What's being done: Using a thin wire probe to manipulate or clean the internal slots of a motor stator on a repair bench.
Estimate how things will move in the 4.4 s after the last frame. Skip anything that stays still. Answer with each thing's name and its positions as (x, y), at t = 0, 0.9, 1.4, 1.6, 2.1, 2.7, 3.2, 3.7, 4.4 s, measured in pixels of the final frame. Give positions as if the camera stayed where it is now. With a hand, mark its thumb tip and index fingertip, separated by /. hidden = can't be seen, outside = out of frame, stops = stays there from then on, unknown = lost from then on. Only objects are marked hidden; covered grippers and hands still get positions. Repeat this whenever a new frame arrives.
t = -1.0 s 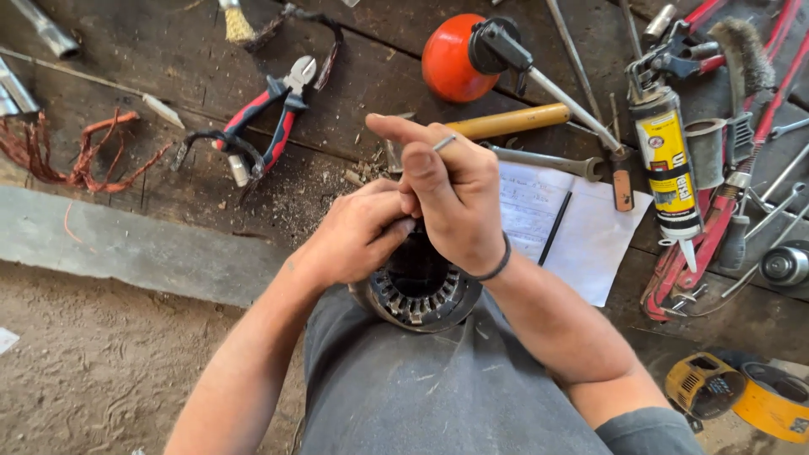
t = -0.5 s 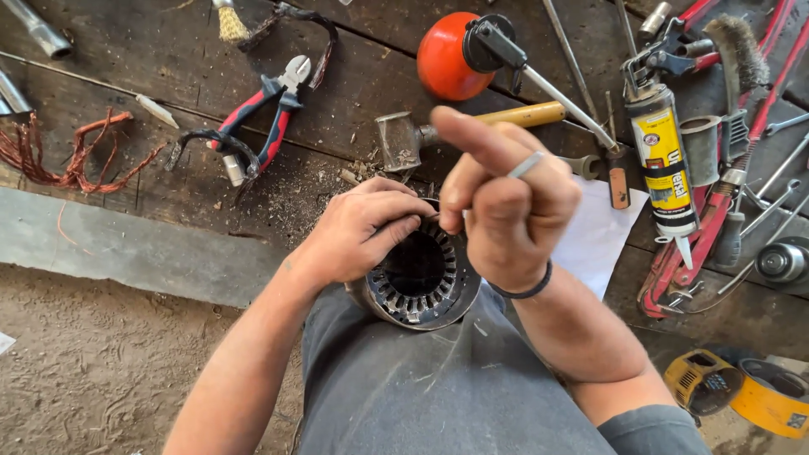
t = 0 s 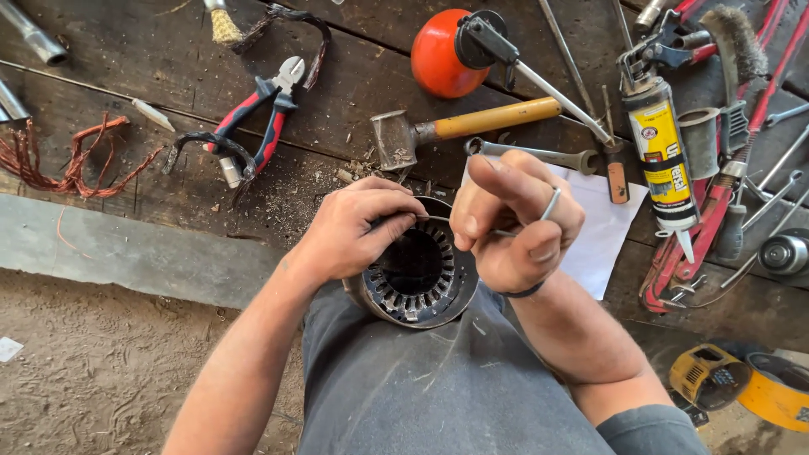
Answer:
thin bent wire probe: (497, 231) (515, 208) (527, 182) (526, 181) (523, 184) (514, 181) (519, 176) (512, 173) (498, 196)
right hand: (548, 232)/(481, 159) (602, 194)/(532, 177) (618, 150)/(563, 145) (620, 150)/(565, 153) (618, 155)/(557, 202) (610, 149)/(549, 219) (615, 142)/(557, 217) (605, 140)/(546, 215) (583, 181)/(516, 245)

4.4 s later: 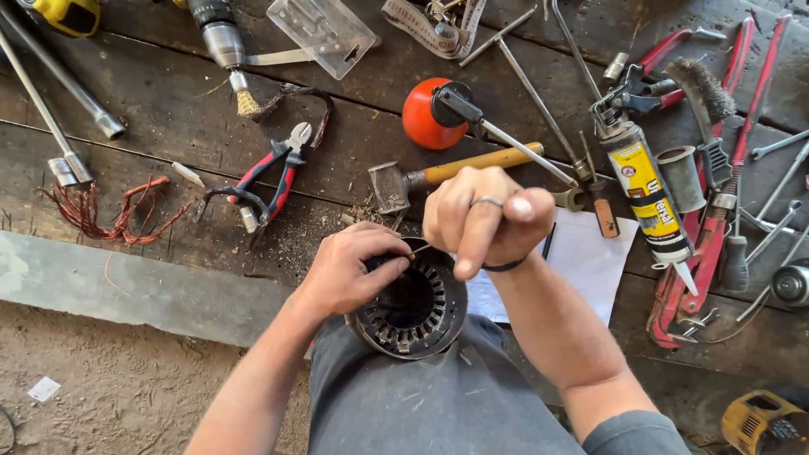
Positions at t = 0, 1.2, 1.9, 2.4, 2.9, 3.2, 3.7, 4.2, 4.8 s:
thin bent wire probe: (449, 235) (434, 235) (459, 249) (431, 288) (391, 283) (385, 299) (381, 328) (422, 322) (400, 308)
round slotted motor stator: (407, 300) (406, 298) (402, 303) (396, 316) (390, 313) (389, 309) (394, 311) (387, 318) (384, 313)
left hand: (406, 262)/(410, 257) (404, 258)/(412, 251) (391, 263)/(410, 235) (380, 273)/(404, 253) (380, 260)/(402, 241) (378, 260)/(401, 246) (378, 258)/(400, 247) (393, 285)/(411, 272) (390, 276)/(400, 271)
right hand: (517, 221)/(468, 277) (498, 217)/(432, 254) (565, 237)/(508, 285) (504, 309)/(446, 344) (438, 312)/(369, 313) (410, 356)/(370, 341) (430, 428)/(360, 392) (512, 363)/(432, 330) (471, 302)/(393, 275)

